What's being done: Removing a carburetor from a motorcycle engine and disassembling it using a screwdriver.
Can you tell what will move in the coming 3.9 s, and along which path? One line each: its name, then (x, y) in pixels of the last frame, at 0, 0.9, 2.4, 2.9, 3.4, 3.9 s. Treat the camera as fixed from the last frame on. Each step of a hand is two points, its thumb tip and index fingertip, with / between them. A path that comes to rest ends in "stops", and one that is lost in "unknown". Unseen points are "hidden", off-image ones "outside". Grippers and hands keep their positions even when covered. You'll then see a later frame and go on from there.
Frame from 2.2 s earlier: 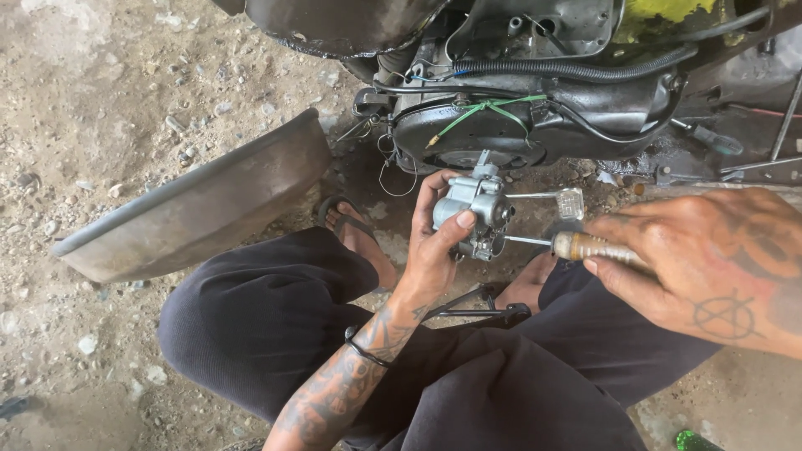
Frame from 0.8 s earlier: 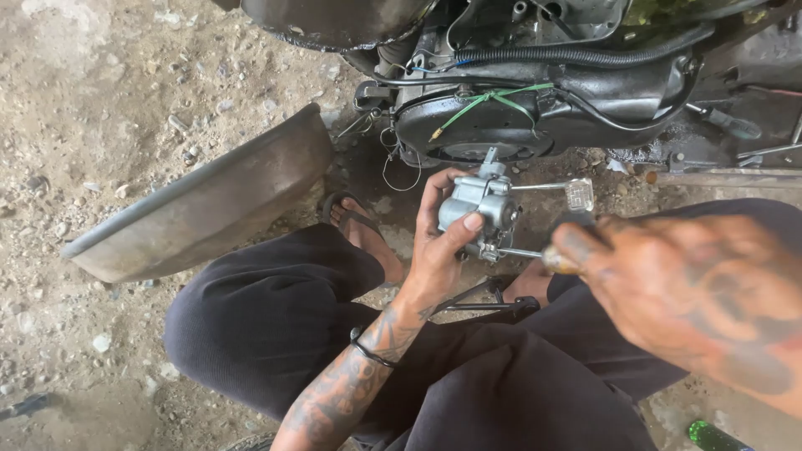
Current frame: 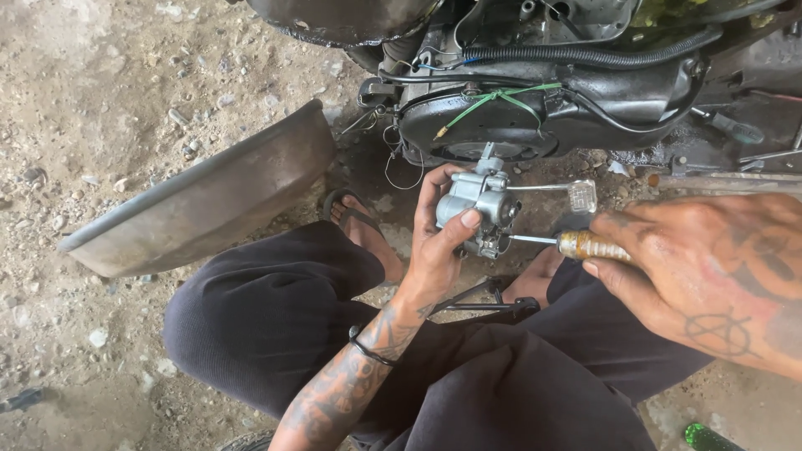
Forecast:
wooden-handled screwdriver: (586, 246) (563, 244) (593, 244) (588, 245) (581, 250) (580, 254)
right hand: (594, 263)/(601, 229) (583, 253)/(583, 223) (601, 274)/(600, 234) (581, 264)/(593, 223) (573, 270)/(605, 250) (575, 275)/(595, 239)

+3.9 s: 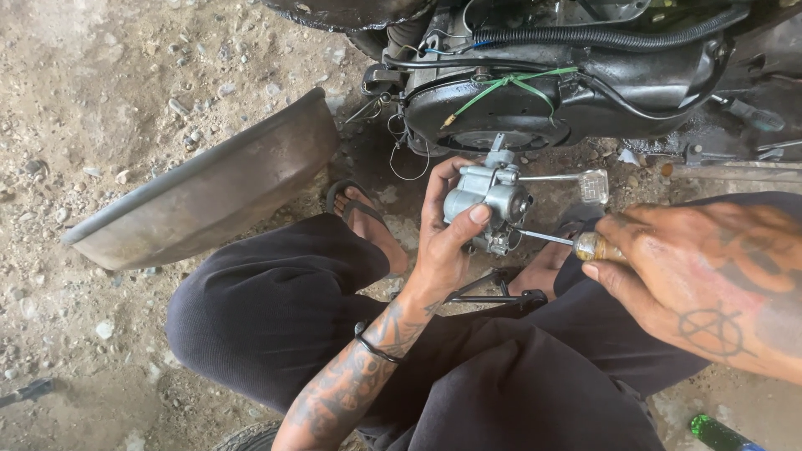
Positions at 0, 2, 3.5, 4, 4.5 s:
silver metal carburetor: (490, 200) (509, 207) (512, 219) stops
wooden-handled screwdriver: (593, 247) (589, 238) (538, 237) (531, 238) (573, 245)
left hand: (482, 210)/(472, 169) (489, 209)/(492, 175) (497, 205)/(500, 185) stops
right hand: (587, 268)/(608, 231) (694, 198)/(626, 226) (600, 233)/(606, 228) (606, 262)/(647, 256) (610, 241)/(613, 209)

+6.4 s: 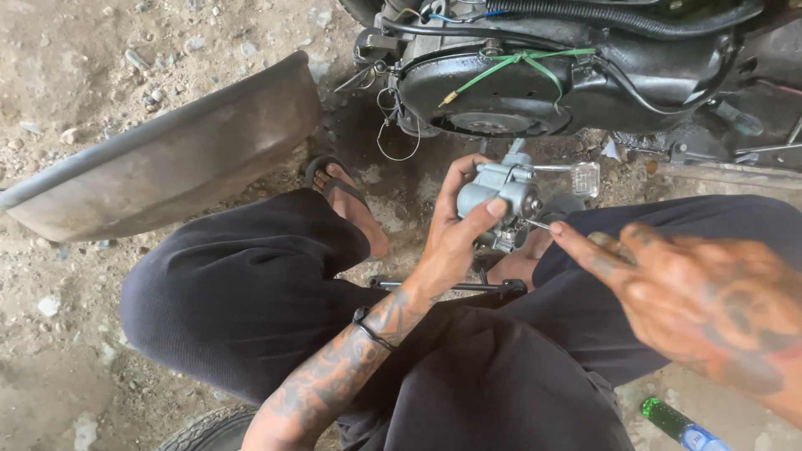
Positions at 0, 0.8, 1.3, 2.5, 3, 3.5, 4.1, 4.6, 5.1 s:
silver metal carburetor: (504, 198) (516, 205) (523, 218) (535, 209) (545, 187) (537, 177) (538, 171) (539, 172) (535, 190)
wooden-handled screwdriver: (599, 243) (637, 309) (643, 318) (703, 160) (656, 188) (650, 219) (629, 226) (631, 228) (622, 249)
left hand: (504, 208)/(497, 170) (506, 227)/(506, 172) (515, 239)/(515, 182) (512, 178)/(537, 179) (524, 175)/(540, 160) (528, 176)/(527, 146) (541, 183)/(527, 142) (543, 185)/(529, 146) (543, 210)/(526, 166)
right hand: (617, 267)/(581, 237) (631, 302)/(570, 251) (635, 309)/(576, 265) (709, 188)/(676, 141) (662, 203)/(638, 168) (642, 231)/(629, 200) (624, 248)/(621, 210) (628, 253)/(617, 216) (625, 258)/(598, 229)

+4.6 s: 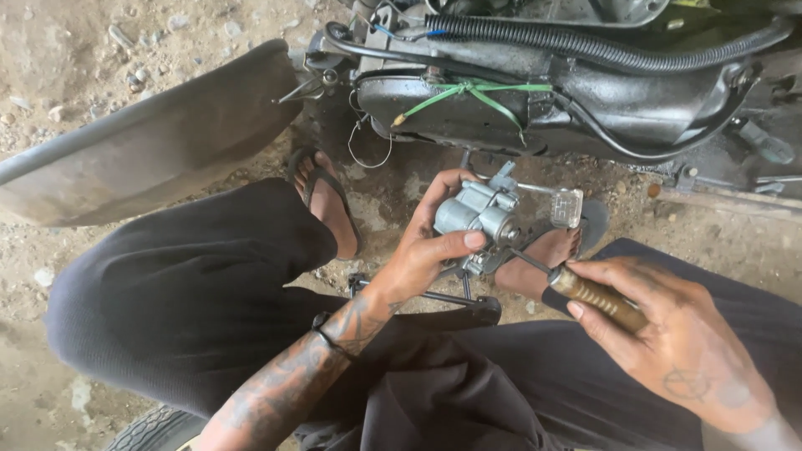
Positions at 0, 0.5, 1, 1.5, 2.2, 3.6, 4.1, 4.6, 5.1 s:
silver metal carburetor: (482, 219) (476, 240) (446, 267) (445, 277) (441, 278) (416, 263) (427, 266) (431, 264) (444, 264)
wooden-handled screwdriver: (581, 288) (566, 312) (538, 348) (508, 327) (534, 373) (545, 332) (551, 378) (553, 380) (558, 376)
left hand: (480, 239)/(478, 186) (476, 267)/(473, 209) (441, 299)/(449, 233) (443, 312)/(448, 243) (433, 315)/(443, 239) (400, 304)/(421, 219) (409, 317)/(428, 227) (415, 309)/(432, 223) (429, 305)/(444, 224)
right hand: (575, 315)/(570, 272) (564, 327)/(549, 282) (551, 370)/(512, 306) (557, 390)/(511, 311) (554, 393)/(514, 317) (590, 401)/(536, 309) (554, 402)/(520, 324) stops

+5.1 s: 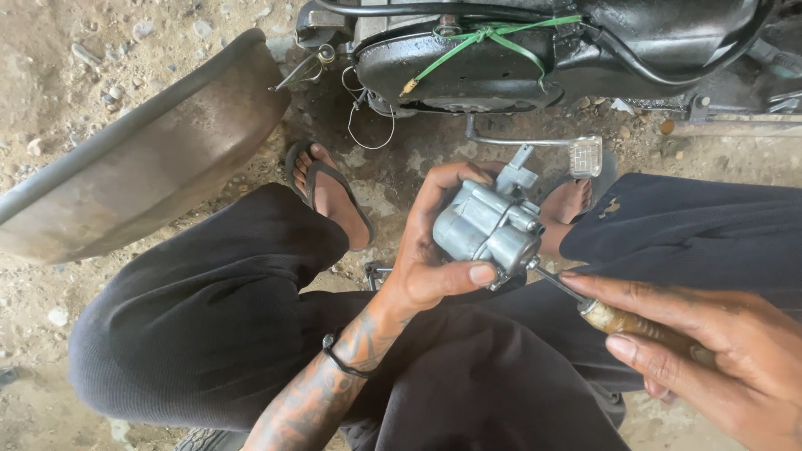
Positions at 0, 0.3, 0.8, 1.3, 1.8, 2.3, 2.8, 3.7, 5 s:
silver metal carburetor: (491, 225) (505, 213) (502, 200) (494, 198) (469, 200) (463, 188) (448, 192) (467, 206) (467, 201)
wooden-handled screwdriver: (619, 322) (615, 263) outside (741, 67) (748, 61) (742, 68) stops
left hand: (485, 269)/(482, 184) (484, 213)/(503, 176) (487, 177)/(510, 171) (486, 176)/(506, 174) (459, 180)/(462, 180) (446, 170)/(451, 170) (429, 171)/(447, 173) (449, 185)/(479, 184) (443, 177)/(483, 170)
right hand: (613, 344)/(569, 274) (628, 285)/(570, 235) outside (735, 81)/(727, 58) (746, 55)/(770, 28) outside outside outside outside

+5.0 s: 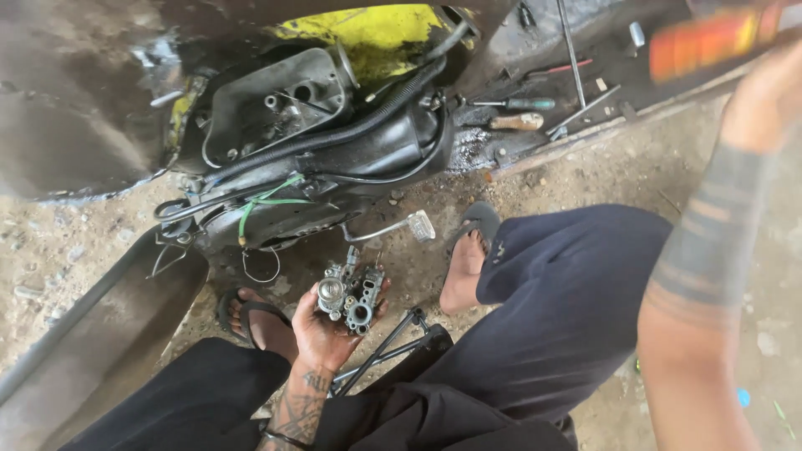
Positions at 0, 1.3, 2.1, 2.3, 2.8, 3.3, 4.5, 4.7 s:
silver metal carburetor: (350, 293) (312, 325) (301, 320) (300, 320) (304, 317) (309, 316) (308, 307) (315, 302)
long red and yellow screwdriver: (739, 35) (500, 354) (462, 353) (471, 349) (470, 351) (470, 365) (457, 321) (450, 328)
left hand: (316, 284)/(358, 264) (277, 336)/(309, 289) (275, 331)/(299, 291) (274, 332)/(296, 291) (283, 328)/(299, 288) (291, 329)/(303, 288) (305, 304)/(300, 289) (306, 301)/(306, 287)
right hand: outside/(764, 38) (516, 376)/(484, 337) (481, 373)/(443, 333) (492, 371)/(455, 327) (492, 373)/(452, 326) (485, 392)/(447, 340) (511, 361)/(470, 336) (471, 326)/(411, 319)

